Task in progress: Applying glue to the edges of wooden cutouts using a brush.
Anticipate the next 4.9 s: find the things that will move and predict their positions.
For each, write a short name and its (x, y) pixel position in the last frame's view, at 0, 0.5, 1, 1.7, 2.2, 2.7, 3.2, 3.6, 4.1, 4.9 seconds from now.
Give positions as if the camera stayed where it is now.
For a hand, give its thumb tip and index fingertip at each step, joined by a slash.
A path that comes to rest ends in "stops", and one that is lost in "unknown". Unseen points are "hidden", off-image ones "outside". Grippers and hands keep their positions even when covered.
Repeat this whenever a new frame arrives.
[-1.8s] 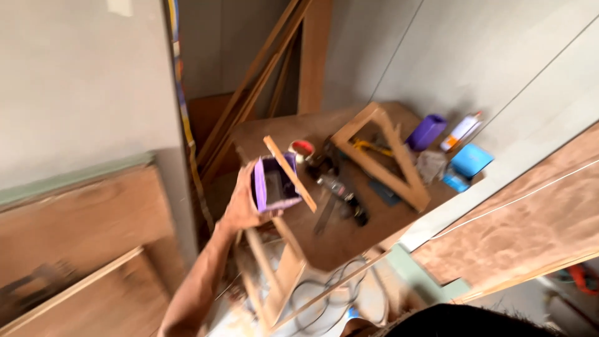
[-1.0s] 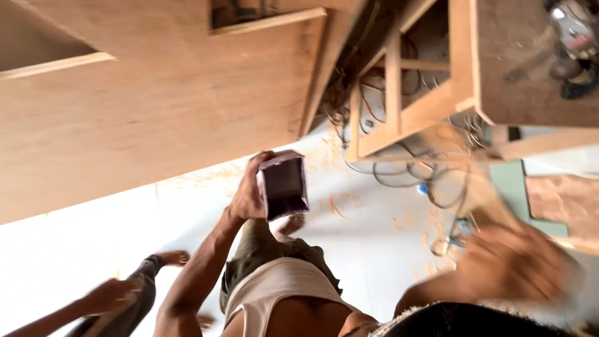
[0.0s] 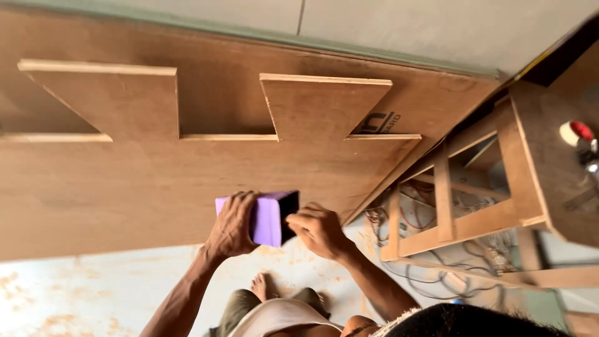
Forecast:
purple glue container: (265, 217) (300, 189) (279, 184) (250, 193) (267, 186) (268, 188) (260, 190) (257, 190) (259, 192) (267, 197)
wooden glue brush stick: (382, 224) (338, 200) (326, 164) (373, 87) (451, 106) (468, 115) (483, 115) (470, 120) (420, 104) (360, 105)
left hand: (266, 239)/(255, 191) (306, 212)/(277, 171) (291, 210)/(254, 172) (266, 215)/(229, 183) (275, 210)/(249, 171) (276, 211)/(252, 173) (267, 214)/(242, 175) (263, 212)/(238, 175) (266, 214)/(241, 176) (271, 222)/(248, 182)
right hand: (301, 227)/(296, 227) (365, 213)/(361, 209) (348, 171)/(340, 163) (394, 96)/(393, 86) (462, 123)/(464, 111) (472, 138)/(478, 123) (487, 136)/(492, 123) (473, 141)/(479, 128) (412, 133)/(419, 118) (371, 127)/(376, 113)

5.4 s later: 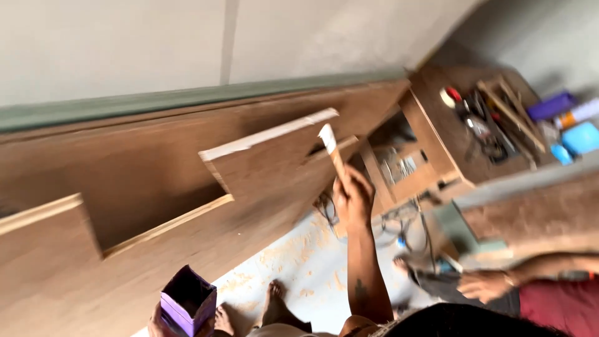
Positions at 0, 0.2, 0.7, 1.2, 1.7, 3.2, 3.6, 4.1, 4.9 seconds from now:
purple glue container: (188, 301) (185, 305) (205, 328) (230, 322) (230, 318) (239, 304) (240, 300) (236, 304) (252, 293)
wooden glue brush stick: (336, 157) (327, 163) (294, 167) (263, 193) (258, 201) (291, 191) (318, 192) (323, 184) (315, 198)
left hand: (211, 318)/(176, 291) (207, 322)/(171, 297) outside/(172, 330) (258, 332)/(201, 322) (258, 327)/(202, 317) (264, 317)/(214, 300) (265, 316)/(217, 297) (261, 322)/(211, 307) (275, 312)/(228, 292)
right hand: (347, 177)/(343, 167) (334, 178)/(332, 170) (305, 184)/(301, 174) (277, 210)/(272, 198) (270, 216)/(266, 205) (295, 214)/(298, 197) (320, 212)/(319, 195) (333, 200)/(331, 189) (322, 212)/(318, 199)

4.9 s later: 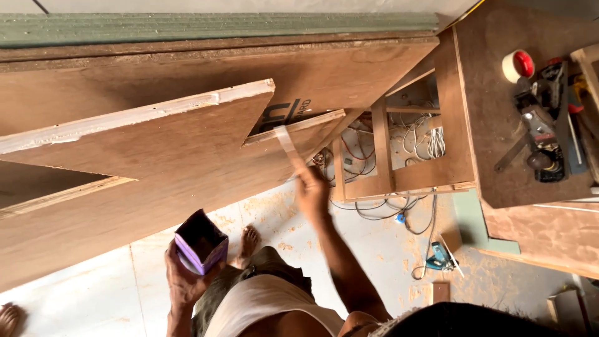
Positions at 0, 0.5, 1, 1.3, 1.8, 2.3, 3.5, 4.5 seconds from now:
purple glue container: (201, 242) (195, 242) (261, 246) (124, 290) (83, 314) (116, 301) (193, 238) (202, 237)
wooden glue brush stick: (293, 155) (332, 140) (348, 236) (141, 274) hidden hidden (349, 126) (361, 127)
left hand: (223, 266)/(175, 237) (217, 265)/(168, 236) (263, 274)/(236, 228) (154, 301)/(79, 289) (109, 331)/(29, 311) (129, 318)/(67, 290) (218, 260)/(164, 235) (224, 260)/(174, 232)
right hand: (298, 173)/(296, 157) (336, 159)/(336, 145) (281, 213)/(275, 203) (172, 278)/(158, 265) outside (82, 324)/(90, 324) (368, 146)/(367, 144) (378, 147)/(379, 140)

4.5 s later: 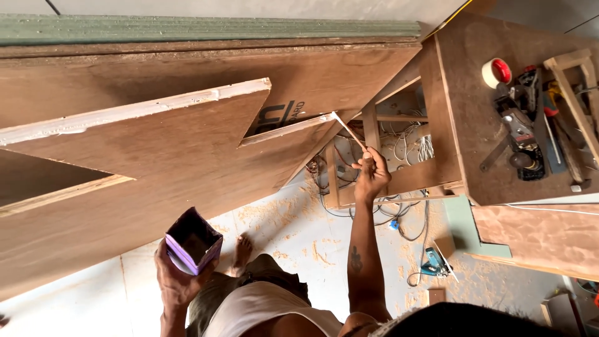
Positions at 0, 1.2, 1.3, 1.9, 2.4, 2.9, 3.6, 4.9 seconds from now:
purple glue container: (194, 242) (184, 247) (185, 247) (185, 250) (176, 251) (177, 253) (187, 251) (187, 255)
wooden glue brush stick: (351, 133) (339, 134) (337, 133) (268, 161) (231, 165) (254, 157) (251, 155) (256, 168)
left hand: (215, 264)/(165, 237) (208, 268)/(156, 243) (209, 268)/(157, 243) (209, 271)/(158, 243) (202, 272)/(146, 246) (203, 273)/(148, 246) (210, 270)/(160, 241) (211, 271)/(156, 247)
right hand: (367, 152)/(368, 145) (348, 160)/(350, 152) (347, 159)/(350, 151) (288, 186)/(288, 176) (240, 198)/(242, 183) (271, 182)/(270, 174) (265, 187)/(265, 178) (271, 199)/(270, 188)

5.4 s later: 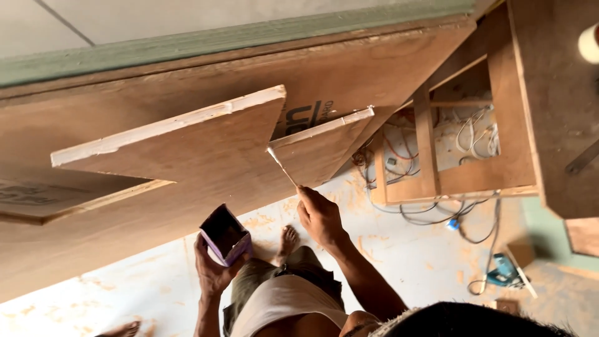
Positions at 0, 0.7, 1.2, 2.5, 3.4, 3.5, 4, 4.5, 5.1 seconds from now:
purple glue container: (225, 235) (223, 220) (224, 220) (197, 229) (176, 243) (179, 242) (191, 230) (195, 235) (196, 236)
wooden glue brush stick: (285, 171) (378, 148) (352, 73) (315, 166) (259, 207) (253, 210) (228, 229) (194, 238) (220, 229)
left hand: (247, 256)/(205, 229) (239, 244)/(195, 215) (232, 241)/(203, 203) (206, 251)/(179, 215) (192, 260)/(149, 227) (195, 263)/(153, 226) (202, 249)/(165, 217) (202, 254)/(165, 217) (203, 253)/(178, 216)
right hand: (308, 197)/(306, 183) (382, 178)/(383, 172) (338, 103)/(347, 96) (333, 197)/(331, 194) (179, 248)/(177, 246) (184, 249)/(192, 248) (252, 224)/(251, 221) (207, 241)/(201, 234) (210, 246)/(214, 250)

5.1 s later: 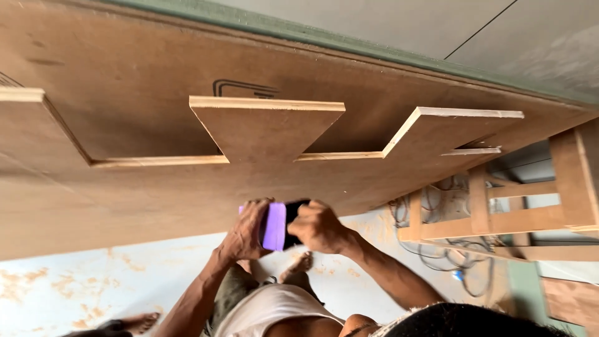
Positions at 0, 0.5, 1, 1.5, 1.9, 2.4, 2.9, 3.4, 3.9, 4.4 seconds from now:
purple glue container: (278, 225) (278, 208) (277, 210) (266, 205) (256, 204) (243, 212) (242, 210) (242, 209) (238, 214) (244, 230)
wooden glue brush stick: (308, 221) (316, 221) (308, 223) (301, 207) (304, 115) (304, 78) (366, 85) (390, 91) (365, 112) (336, 135)
left hand: (276, 245)/(269, 200) (281, 234)/(258, 187) (280, 237)/(257, 189) (272, 233)/(244, 185) (264, 232)/(234, 183) (246, 243)/(222, 192) (246, 237)/(221, 192) (247, 233)/(223, 190) (242, 242)/(220, 196) (250, 256)/(231, 206)
right hand: (299, 235)/(306, 239) (349, 226)/(344, 221) (323, 239)/(319, 235) (317, 220)/(311, 214) (325, 131)/(324, 114) (326, 95)/(326, 79) (383, 100)/(385, 88) (404, 108)/(408, 96) (363, 132)/(367, 125) (327, 154)/(337, 142)

